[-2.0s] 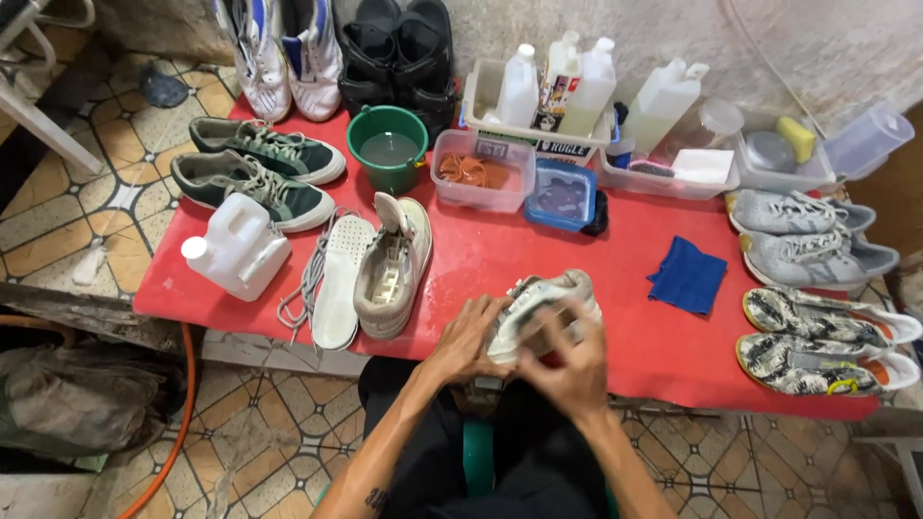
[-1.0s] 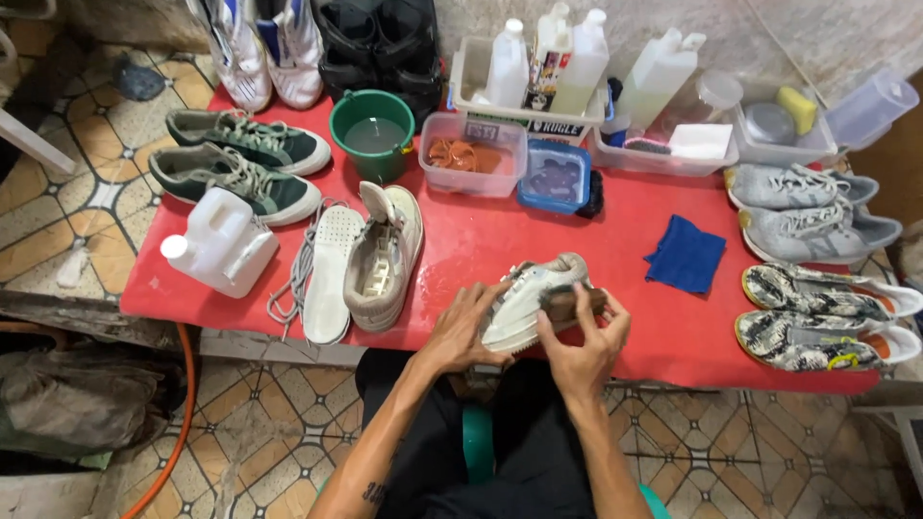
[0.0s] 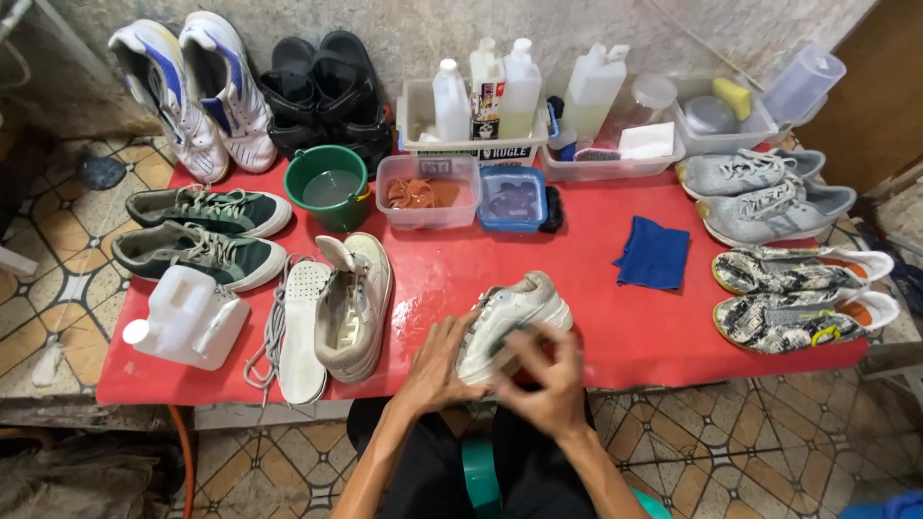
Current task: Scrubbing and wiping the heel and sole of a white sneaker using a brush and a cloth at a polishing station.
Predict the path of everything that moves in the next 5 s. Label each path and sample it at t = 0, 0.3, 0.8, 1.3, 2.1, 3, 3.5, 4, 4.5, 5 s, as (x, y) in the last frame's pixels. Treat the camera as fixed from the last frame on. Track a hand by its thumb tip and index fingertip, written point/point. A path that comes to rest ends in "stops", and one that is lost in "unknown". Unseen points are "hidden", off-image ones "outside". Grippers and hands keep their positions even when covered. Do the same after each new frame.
wooden scrub brush: (521, 350) (535, 342) (521, 360) (517, 353) (515, 357) (531, 329) (511, 337) (506, 349) (525, 346) (552, 327)
right hand: (498, 372)/(511, 336) (511, 361)/(532, 329) (503, 384)/(514, 347) (499, 385)/(512, 342) (492, 387)/(505, 346) (505, 345)/(522, 318) (490, 364)/(497, 319) (486, 381)/(488, 336) (496, 376)/(513, 333) (523, 348)/(545, 313)

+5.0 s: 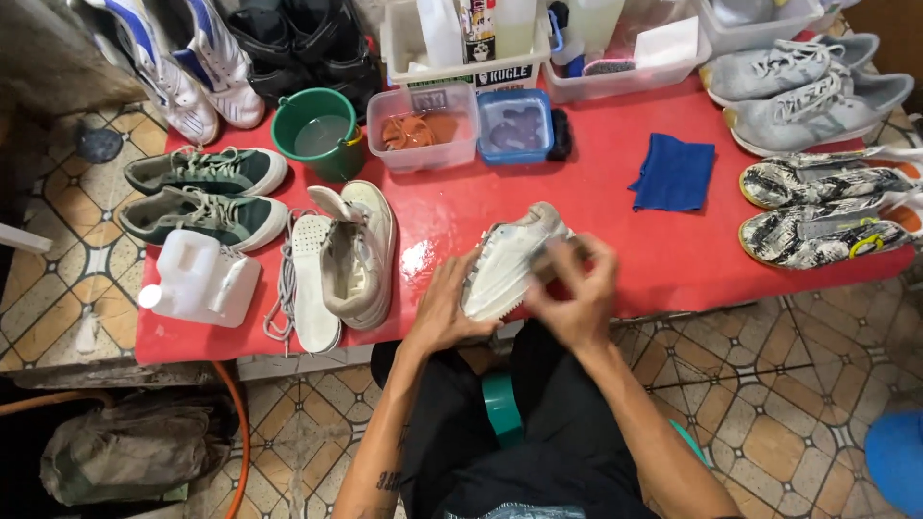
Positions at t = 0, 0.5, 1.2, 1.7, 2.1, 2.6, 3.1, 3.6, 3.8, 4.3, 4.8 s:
white sneaker: (515, 262) (516, 261) (518, 257) (519, 257) (513, 261) (517, 259) (522, 259) (506, 267) (500, 273) (495, 271) (497, 265)
wooden scrub brush: (560, 259) (574, 246) (529, 284) (530, 284) (570, 251) (539, 280) (536, 288) (527, 282) (543, 248) (516, 267) (499, 276)
left hand: (497, 332)/(482, 249) (498, 331)/(483, 250) (500, 336)/(482, 249) (506, 337)/(483, 249) (498, 333)/(481, 248) (498, 333)/(483, 251) (505, 338)/(489, 253) (459, 232)/(501, 243) (458, 232)/(502, 241) (441, 225)/(502, 232) (435, 224)/(501, 231)
right hand: (530, 283)/(551, 245) (546, 262)/(578, 227) (502, 313)/(516, 271) (506, 314)/(516, 268) (545, 271)/(571, 236) (518, 311)/(530, 267) (511, 317)/(520, 271) (503, 311)/(508, 268) (518, 272)/(534, 230) (497, 292)/(498, 252) (488, 311)/(479, 268)

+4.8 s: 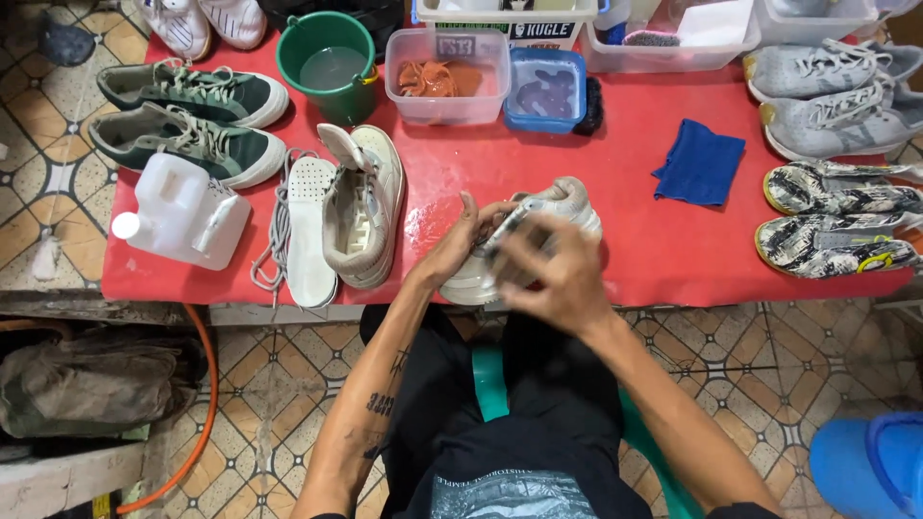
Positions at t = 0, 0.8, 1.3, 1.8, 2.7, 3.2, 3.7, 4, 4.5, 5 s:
wooden scrub brush: (519, 249) (525, 249) (531, 244) (546, 220) (511, 249) (540, 232) (561, 212) (541, 226) (548, 215) (563, 219)
right hand: (501, 285)/(501, 239) (512, 288)/(507, 244) (509, 281)/(502, 232) (517, 243)/(533, 194) (493, 291)/(489, 242) (514, 262)/(519, 211) (534, 237)/(549, 190) (507, 251)/(510, 208) (517, 237)/(537, 197) (527, 243)/(557, 199)

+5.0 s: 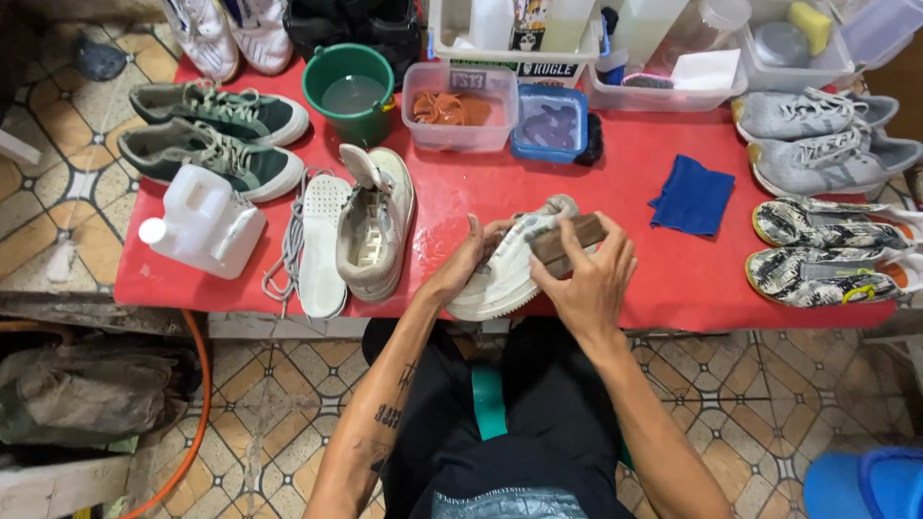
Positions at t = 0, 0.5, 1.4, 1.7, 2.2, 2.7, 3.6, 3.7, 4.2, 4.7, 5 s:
wooden scrub brush: (567, 241) (560, 263) (581, 250) (586, 251) (580, 248) (554, 253) (571, 238) (537, 267) (563, 246) (558, 249) (564, 243)
left hand: (470, 210)/(522, 222) (473, 209)/(521, 220) (478, 214)/(522, 220) (484, 213)/(527, 220) (480, 214)/(526, 222) (489, 217)/(531, 227) (484, 217)/(530, 229) (486, 214)/(537, 226) (480, 215)/(526, 225) (484, 215)/(528, 224) (488, 215)/(530, 226)
right hand: (532, 263)/(562, 222) (532, 286)/(552, 246) (548, 272)/(582, 237) (556, 268)/(585, 236) (550, 267)/(582, 234) (524, 279)/(537, 237) (547, 265)/(569, 220) (515, 306)/(517, 257) (537, 276)/(556, 229) (532, 275)/(547, 233) (538, 270)/(562, 226)

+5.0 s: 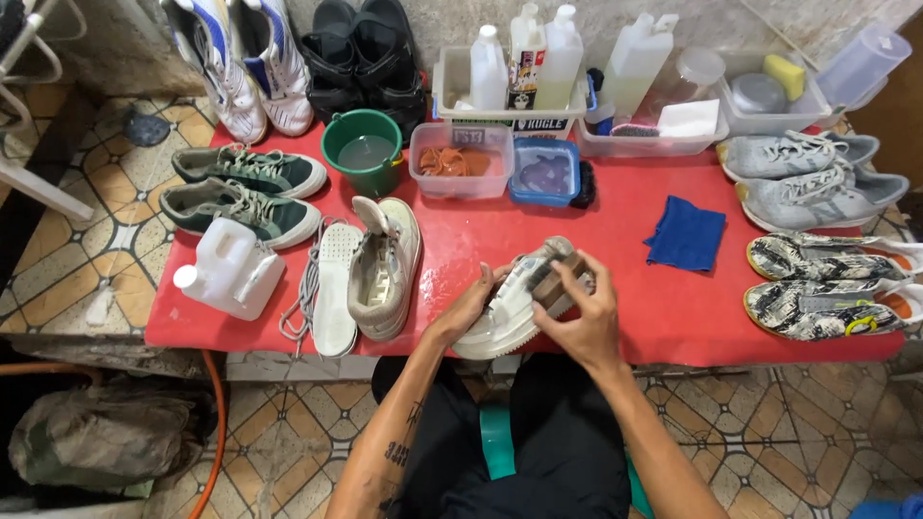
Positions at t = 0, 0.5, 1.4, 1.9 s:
right hand: (536, 306)/(554, 264) (536, 297)/(550, 260) (531, 307)/(549, 268) (528, 314)/(537, 270)

